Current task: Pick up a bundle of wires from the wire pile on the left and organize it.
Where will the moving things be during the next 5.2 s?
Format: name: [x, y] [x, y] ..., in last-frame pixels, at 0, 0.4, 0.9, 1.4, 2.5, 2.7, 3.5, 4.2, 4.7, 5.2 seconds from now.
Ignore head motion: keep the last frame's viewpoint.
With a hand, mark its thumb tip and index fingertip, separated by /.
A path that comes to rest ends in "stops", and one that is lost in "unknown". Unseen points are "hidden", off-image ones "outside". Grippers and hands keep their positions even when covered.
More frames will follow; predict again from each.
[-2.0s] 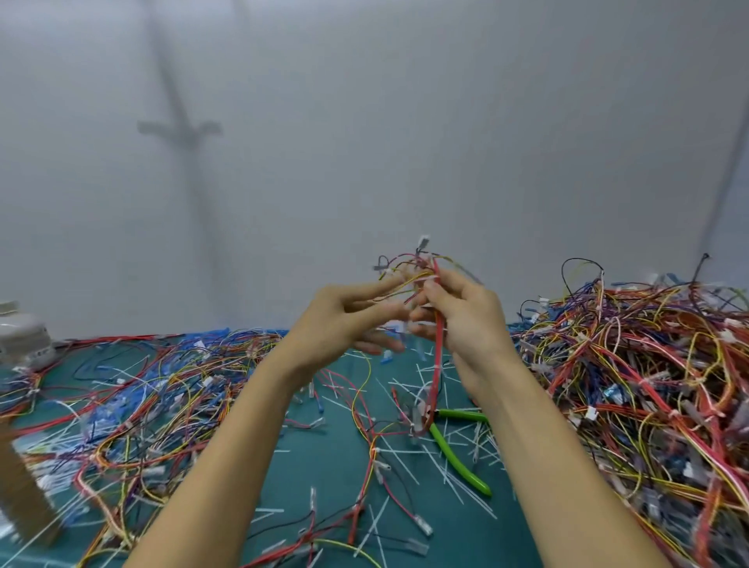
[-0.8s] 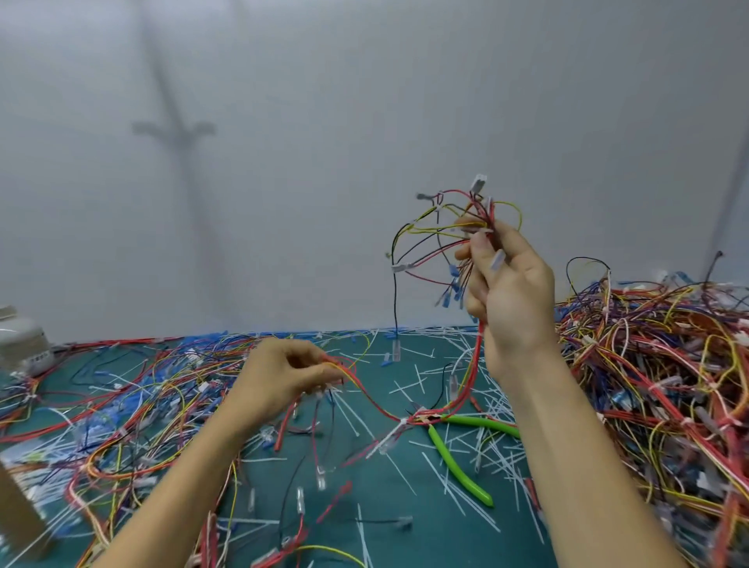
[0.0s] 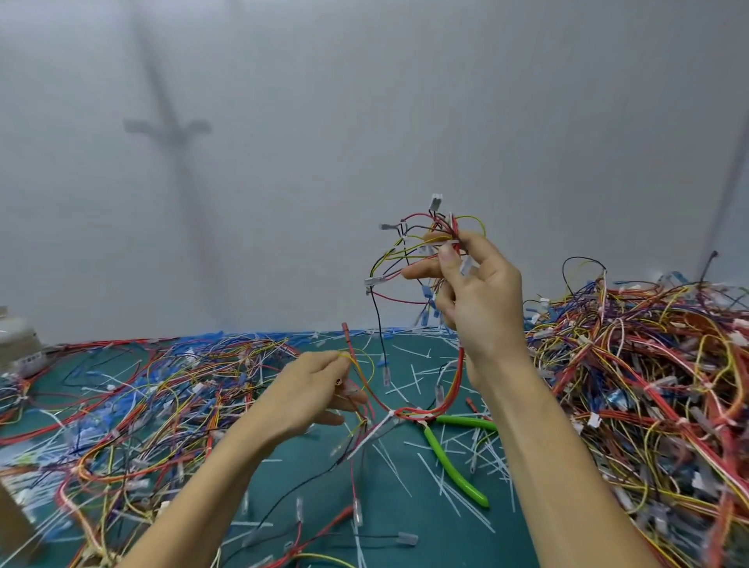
multicolored wire harness with blue and white connectors: [438, 252] [440, 250] [480, 200] [497, 201] [388, 273] [381, 279] [470, 247] [483, 256] [485, 259] [503, 260]
red and yellow wire harness with clear terminals: [365, 404] [347, 402] [361, 442] [262, 394] hidden hidden hidden hidden hidden hidden
left hand: [345, 354]/[346, 384] [328, 340]/[334, 345] [400, 357]/[409, 404] [272, 389]/[258, 418] [393, 267]/[400, 259] [384, 278]/[384, 265] [393, 311]/[394, 276] [328, 250]/[333, 256] [378, 263]/[378, 273] [378, 304]/[385, 304]
right hand: [447, 244]/[427, 240] [448, 243]/[430, 237] [482, 211]/[465, 199] [493, 212]/[475, 202] [411, 303]/[391, 300] [422, 286]/[404, 288] [466, 238]/[454, 232] [482, 255]/[466, 243] [482, 253]/[475, 242] [506, 252]/[506, 239]

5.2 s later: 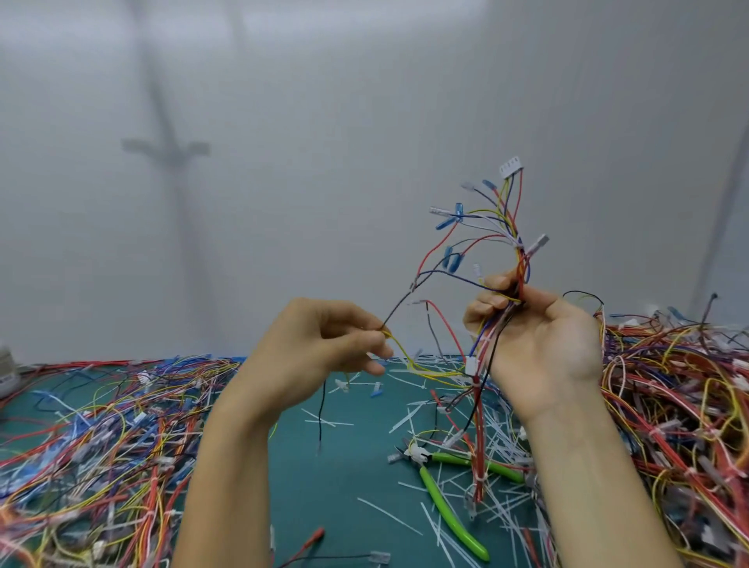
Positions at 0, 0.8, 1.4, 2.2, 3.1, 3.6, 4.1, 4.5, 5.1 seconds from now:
multicolored wire harness with blue and white connectors: [506, 299] [501, 298] [505, 297] [425, 304] [336, 300] [378, 269] [383, 319] [354, 310] [338, 270]
left hand: [376, 338]/[383, 339] [371, 313]/[412, 308] [398, 311]/[405, 309] [444, 350]/[431, 330] [291, 255]/[292, 251] [300, 277]/[314, 275] [430, 317]/[418, 334] [364, 280]/[363, 277] [271, 272]/[300, 259]
right hand: [509, 289]/[509, 277] [503, 285]/[496, 277] [503, 285]/[497, 273] [413, 289]/[399, 282] [378, 375]/[365, 370] [416, 312]/[396, 299] [390, 300]/[377, 286] [384, 313]/[372, 302] [411, 292]/[363, 309]

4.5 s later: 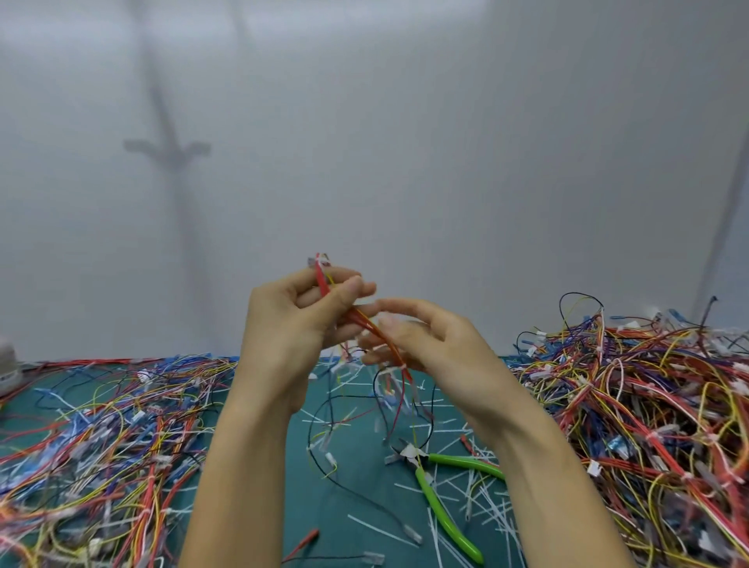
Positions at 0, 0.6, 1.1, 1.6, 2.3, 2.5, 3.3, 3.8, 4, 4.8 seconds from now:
multicolored wire harness with blue and white connectors: [349, 310] [333, 271] [345, 276] [330, 283] [262, 299] [301, 304] [403, 313] [388, 352] [385, 338] [415, 322]
left hand: [359, 281]/[358, 278] [267, 272]/[297, 259] [311, 288]/[330, 293] [260, 316]/[270, 301] [279, 305]/[284, 276] [318, 308]/[333, 287] [302, 318]/[325, 312] [402, 332]/[405, 322] [395, 329]/[391, 312] [310, 309]/[330, 293]
right hand: [378, 314]/[368, 303] [405, 293]/[357, 310] [408, 275]/[372, 254] [363, 350]/[342, 333] [375, 425]/[364, 327] [368, 375]/[366, 322] [386, 331]/[365, 337] [362, 408]/[345, 417] [372, 409]/[367, 403] [419, 285]/[398, 285]

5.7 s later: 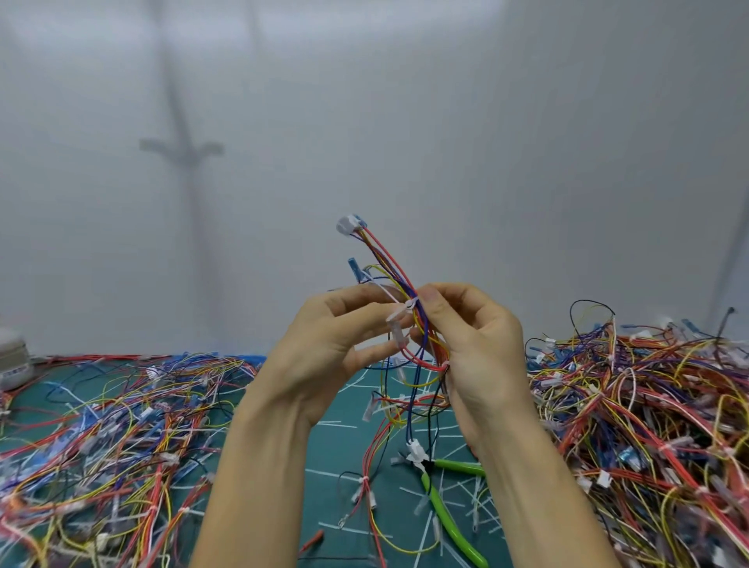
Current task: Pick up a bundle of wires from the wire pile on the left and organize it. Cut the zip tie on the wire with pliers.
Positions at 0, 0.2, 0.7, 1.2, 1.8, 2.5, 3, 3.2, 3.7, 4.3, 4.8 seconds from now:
multicolored wire harness with blue and white connectors: [421, 322] [419, 325] [382, 330] [387, 339] [351, 333] [346, 323] [369, 325] [370, 325] [361, 321] [375, 324] [377, 323]
green-handled cutting pliers: [444, 487] [444, 487] [444, 487] [444, 487] [443, 483] [454, 309] [463, 315] [445, 310] [426, 336] [412, 331] [412, 331]
left hand: [408, 312]/[411, 302] [411, 310]/[411, 295] [400, 308]/[388, 297] [391, 315]/[379, 299] [349, 298]/[346, 283] [347, 288]/[338, 271] [373, 296]/[364, 270] [376, 296]/[365, 271] [354, 283]/[345, 267] [376, 294]/[370, 277] [377, 295]/[370, 276]
right hand: [421, 286]/[418, 293] [419, 290]/[422, 293] [404, 292]/[391, 302] [409, 296]/[404, 308] [463, 462]/[452, 448] [474, 307]/[468, 302] [429, 312]/[449, 312] [429, 317]/[417, 304] [428, 314]/[414, 351] [410, 321]/[401, 351] [412, 320]/[408, 364]

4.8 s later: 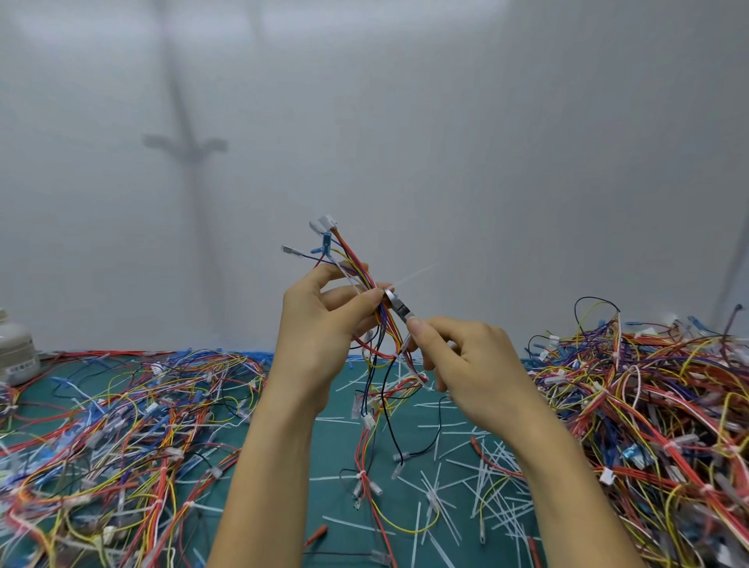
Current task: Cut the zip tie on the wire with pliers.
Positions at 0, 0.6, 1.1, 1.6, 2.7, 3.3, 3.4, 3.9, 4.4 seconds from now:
multicolored wire harness with blue and white connectors: [380, 319] [381, 319] [384, 321] [399, 323] [426, 317] [390, 311] [383, 308] [385, 307] [385, 301]
green-handled cutting pliers: [417, 326] [414, 329] [452, 313] [442, 303] [479, 294] [470, 297] [466, 302] [448, 305] [443, 301]
left hand: [381, 291]/[374, 272] [379, 293]/[371, 276] [381, 289]/[372, 276] [374, 283]/[401, 288] [370, 262]/[383, 267] [389, 299]/[391, 263] [379, 292]/[386, 261] [378, 281]/[378, 264] [382, 274]/[382, 259]
right hand: [415, 315]/[412, 359] [412, 319]/[411, 363] [434, 290]/[415, 316] [392, 317]/[411, 319] [425, 297]/[442, 291] [437, 297]/[426, 287] [435, 295]/[421, 292] [403, 326]/[408, 314] [396, 314]/[411, 311]

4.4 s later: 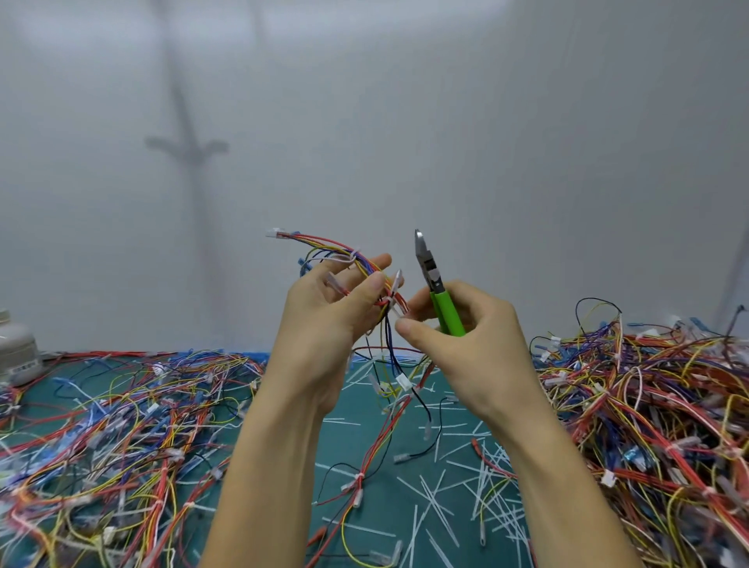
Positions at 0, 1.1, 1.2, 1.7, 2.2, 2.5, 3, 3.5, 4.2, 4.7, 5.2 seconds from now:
multicolored wire harness with blue and white connectors: [384, 302] [390, 310] [390, 310] [378, 311] [367, 304] [359, 298] [349, 288] [356, 285] [353, 284] [359, 286] [383, 308]
green-handled cutting pliers: [441, 302] [460, 291] [464, 289] [452, 288] [452, 286] [446, 301] [422, 326] [405, 317] [403, 314] [406, 316] [447, 309]
left hand: [381, 275]/[382, 260] [408, 273]/[391, 277] [418, 279]/[392, 272] [406, 311]/[381, 262] [392, 306]/[361, 264] [368, 299]/[345, 266] [358, 283]/[328, 253] [373, 278]/[340, 252] [375, 279]/[337, 251] [376, 284]/[348, 258] [347, 277]/[386, 270]
right hand: [396, 315]/[410, 312] [412, 306]/[429, 297] [419, 305]/[434, 294] [414, 308]/[427, 298] [410, 283]/[431, 286] [427, 288]/[429, 315] [409, 319]/[414, 357] [400, 305]/[403, 349] [392, 301]/[398, 344] [399, 300]/[402, 362] [396, 301]/[409, 320]

